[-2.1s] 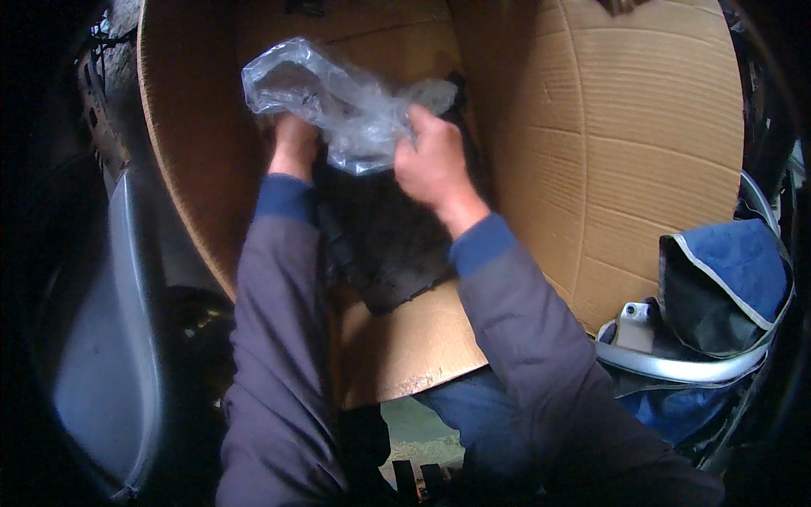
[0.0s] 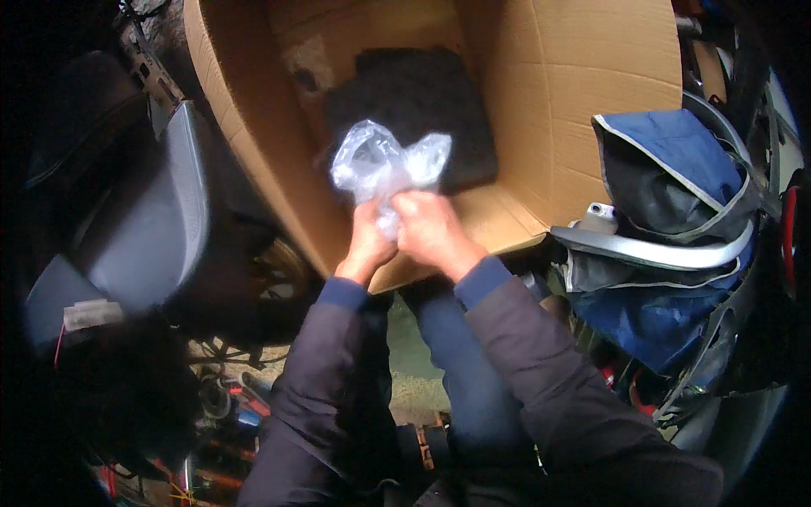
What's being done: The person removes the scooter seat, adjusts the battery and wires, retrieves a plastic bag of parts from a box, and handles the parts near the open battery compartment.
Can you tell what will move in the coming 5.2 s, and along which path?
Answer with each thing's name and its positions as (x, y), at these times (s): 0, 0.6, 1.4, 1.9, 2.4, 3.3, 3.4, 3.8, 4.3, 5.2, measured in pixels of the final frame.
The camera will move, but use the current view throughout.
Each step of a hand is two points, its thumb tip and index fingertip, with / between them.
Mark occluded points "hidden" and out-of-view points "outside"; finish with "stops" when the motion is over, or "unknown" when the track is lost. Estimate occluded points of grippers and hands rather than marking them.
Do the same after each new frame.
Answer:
large clear plastic bag of hardware: (387, 171) (367, 230) (377, 252) (391, 260) (408, 269) (399, 266) (398, 266) (398, 266) (396, 268) (410, 372)
black ribbed plastic panel: (412, 117) (412, 117) (412, 117) (396, 53) (403, 26) (391, 38) (394, 37) outside stops
small zip bag with a black part: hidden hidden (324, 170) (324, 170) (324, 170) (324, 170) (324, 170) (324, 170) (348, 189) (734, 390)
left hand: (408, 214)/(406, 200) (395, 266)/(386, 250) (403, 288)/(386, 273) (412, 290)/(405, 274) (428, 300)/(424, 288) (421, 299)/(416, 284) (420, 298)/(415, 284) (419, 298)/(414, 287) (420, 301)/(415, 289) (437, 403)/(423, 390)
right hand: (405, 219)/(397, 210) (386, 280)/(373, 260) (443, 167)/(440, 170) (450, 48)/(453, 56) (431, 12)/(430, 4) (445, 32)/(443, 28) (449, 31)/(448, 27) (405, 68)/(411, 54) (371, 166)/(363, 159) (707, 215)/(726, 205)

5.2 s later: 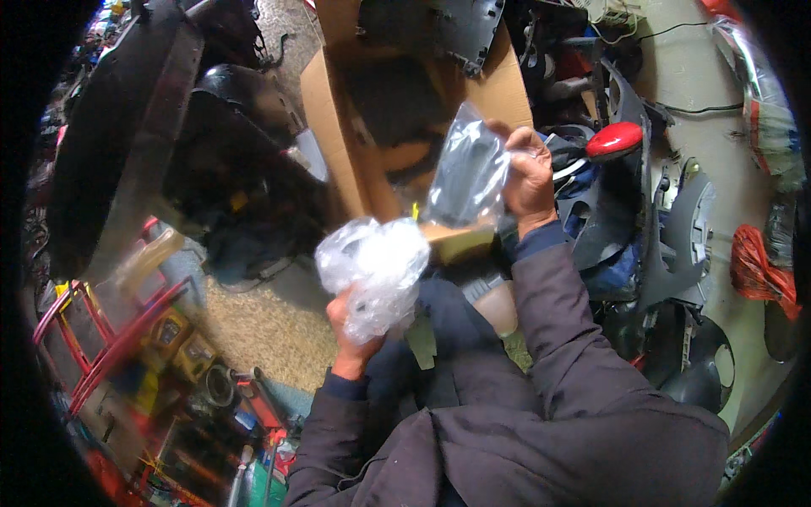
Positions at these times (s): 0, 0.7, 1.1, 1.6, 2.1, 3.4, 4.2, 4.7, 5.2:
large clear plastic bag of hardware: (374, 270) (281, 397) (245, 419) (240, 418) (198, 402) (62, 134) hidden hidden hidden
small zip bag with a black part: (469, 171) (361, 370) (299, 414) (255, 429) (175, 398) (61, 162) hidden hidden hidden
left hand: (390, 299)/(382, 287) (294, 417)/(288, 413) (260, 438)/(255, 435) (256, 439)/(246, 429) (221, 428)/(208, 416) (60, 152)/(61, 144) unknown
right hand: (511, 158)/(511, 146) (408, 270)/(403, 257) (324, 320)/(320, 305) (276, 342)/(272, 326) (193, 339)/(190, 330) (91, 152)/(92, 145) unknown

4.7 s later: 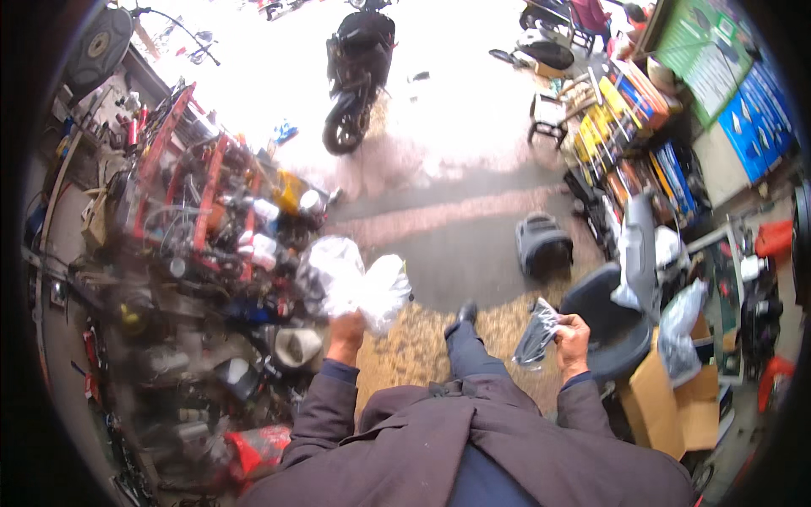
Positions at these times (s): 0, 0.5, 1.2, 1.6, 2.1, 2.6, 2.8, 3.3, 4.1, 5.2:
large clear plastic bag of hardware: (356, 284) (400, 128) (449, 50) (453, 43) (434, 39) (413, 54) (404, 60) (394, 84) stops
small zip bag with a black part: (536, 335) (518, 119) (509, 40) (479, 15) (455, 17) (432, 26) (424, 32) (414, 52) stops
left hand: (360, 309)/(358, 298) (397, 141)/(398, 139) (450, 53)/(451, 53) (455, 45)/(452, 45) (437, 37)/(435, 38) (416, 52)/(411, 54) (407, 59)/(404, 61) (398, 83)/(394, 84) (410, 73)/(403, 73) (413, 73)/(411, 75)
right hand: (557, 328)/(558, 322) (533, 115)/(533, 109) (516, 34)/(514, 32) (485, 10)/(483, 8) (456, 14)/(454, 13) (431, 24)/(430, 23) (424, 29)/(422, 29) (414, 52)/(412, 52) stops

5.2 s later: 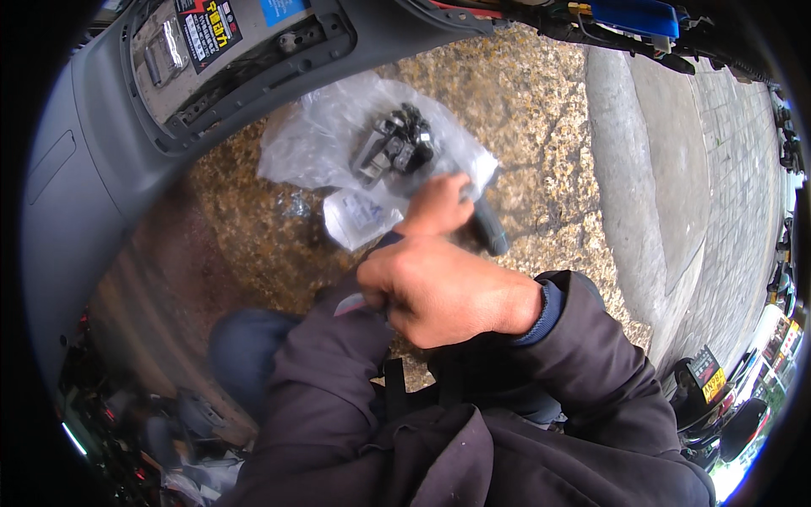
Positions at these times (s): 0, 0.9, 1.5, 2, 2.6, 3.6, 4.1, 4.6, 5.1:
large clear plastic bag of hardware: (378, 142) (324, 492) stops
small zip bag with a black part: (357, 305) (362, 297) (358, 303) (443, 229) (354, 184) (271, 225) (283, 194) (302, 191) (306, 197)
left hand: (467, 201)/(468, 186) (427, 160)/(418, 146) (429, 158)/(429, 155) (430, 145)/(428, 143) (296, 162)/(326, 144) (210, 228)/(224, 213) (224, 201)/(239, 173) (251, 196)/(255, 164) (259, 195)/(258, 185)
right hand: (402, 307)/(385, 301) (414, 311)/(399, 302) (415, 317)/(397, 308) (485, 202)/(482, 195) (401, 147)/(387, 98) (525, 243)/(527, 229) (562, 350)/(558, 341) (563, 347)/(562, 320) (552, 312)/(547, 294)

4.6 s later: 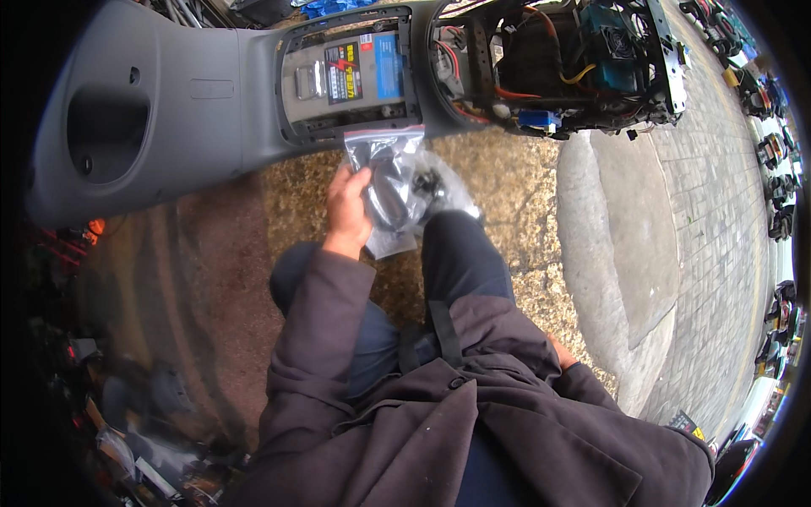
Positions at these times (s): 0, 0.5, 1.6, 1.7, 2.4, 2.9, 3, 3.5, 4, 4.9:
small zip bag with a black part: (387, 181) (380, 191) (376, 194) (374, 192) (396, 215) stops
smartphone with green screen: hidden hidden hidden hidden (577, 366) (420, 205) (408, 206) (403, 209) (403, 212) (410, 230)
left hand: (365, 173)/(371, 160) (360, 179)/(361, 174) (355, 184)/(362, 173) (353, 184)/(360, 173) (372, 188)/(366, 190) (362, 196)/(388, 200) (343, 197)/(368, 199) (341, 200)/(363, 203) (343, 201)/(361, 207) (355, 204)/(371, 214)
right hand: (525, 354)/(526, 337) (517, 326)/(514, 317) (535, 377)/(537, 356) (538, 380)/(540, 360) (586, 383)/(575, 359) (442, 253)/(453, 188) (429, 251)/(437, 187) (423, 256)/(430, 193) (421, 265)/(430, 196) (442, 255)/(429, 229)

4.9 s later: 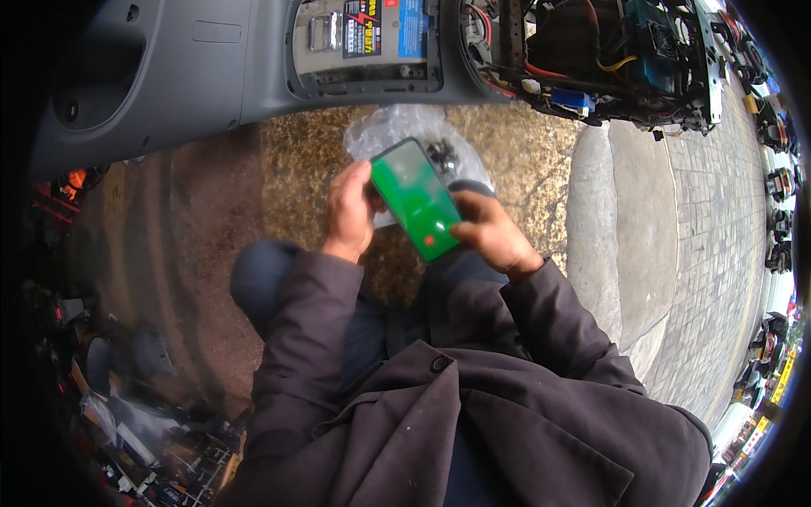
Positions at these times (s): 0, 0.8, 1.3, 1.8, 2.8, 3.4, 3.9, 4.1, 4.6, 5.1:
smartphone with green screen: (417, 200) (419, 205) (427, 202) hidden hidden (440, 466) stops
small dark bolt: hidden hidden hidden hidden (368, 168) (403, 200) (424, 220) (441, 226) (435, 243) (446, 260)
left hand: (362, 164)/(378, 177) (370, 165)/(380, 181) (356, 168)/(379, 172) (373, 187)/(378, 167) (370, 172)/(374, 159) (359, 169)/(360, 162) (419, 208)/(420, 215) (410, 205)/(403, 206) (440, 193)/(436, 190) (435, 184)/(434, 186)
right hand: (454, 231)/(440, 201) (448, 235)/(435, 211) (455, 187)/(446, 213) outside outside (368, 226)/(368, 222) (428, 222)/(433, 218) (443, 227)/(444, 226) (443, 243)/(441, 244) (454, 262)/(449, 260)

